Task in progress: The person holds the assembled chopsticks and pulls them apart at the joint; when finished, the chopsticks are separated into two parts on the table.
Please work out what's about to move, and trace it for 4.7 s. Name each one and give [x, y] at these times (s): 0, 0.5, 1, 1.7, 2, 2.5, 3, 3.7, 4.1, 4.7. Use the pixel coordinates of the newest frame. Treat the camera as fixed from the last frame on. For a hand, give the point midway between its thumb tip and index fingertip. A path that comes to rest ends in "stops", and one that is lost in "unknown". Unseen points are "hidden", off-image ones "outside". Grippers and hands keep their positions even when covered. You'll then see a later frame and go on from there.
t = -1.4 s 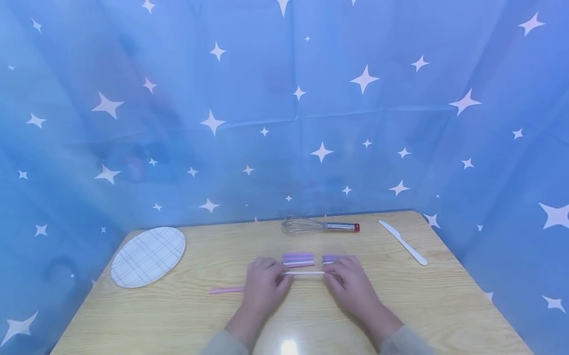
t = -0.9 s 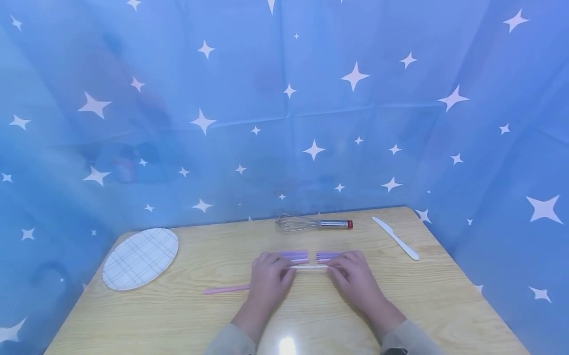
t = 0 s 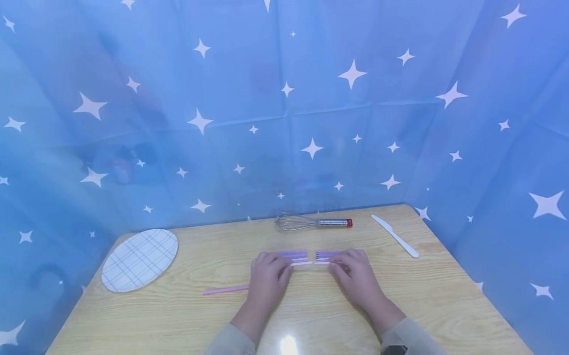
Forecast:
left hand: [300, 265] [298, 266] [296, 267] [295, 266] [294, 266] [297, 266] [283, 266] [252, 276] [232, 285] [235, 287]
right hand: [337, 264] [339, 265] [340, 266] [340, 263] [340, 263] [334, 264] [309, 269] [271, 285] [257, 285] [261, 282]

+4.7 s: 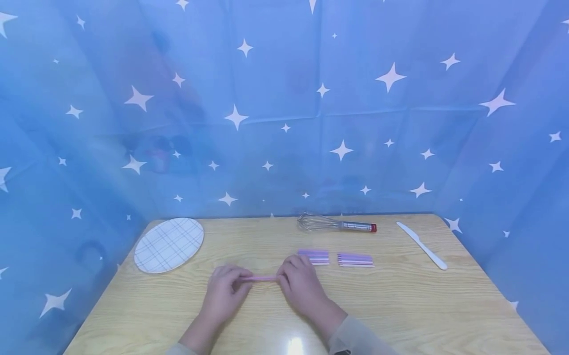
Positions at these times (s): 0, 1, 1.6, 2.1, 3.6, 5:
pink chopstick half: [249, 279] [250, 276] [260, 276] [270, 275] [326, 267] [320, 268]
pink chopstick half: [272, 278] [271, 275] [277, 275] [288, 274] [344, 269] [355, 269]
left hand: [258, 281] [258, 278] [263, 277] [273, 276] [329, 267] [323, 268]
right hand: [283, 278] [281, 277] [285, 277] [298, 276] [355, 272] [367, 270]

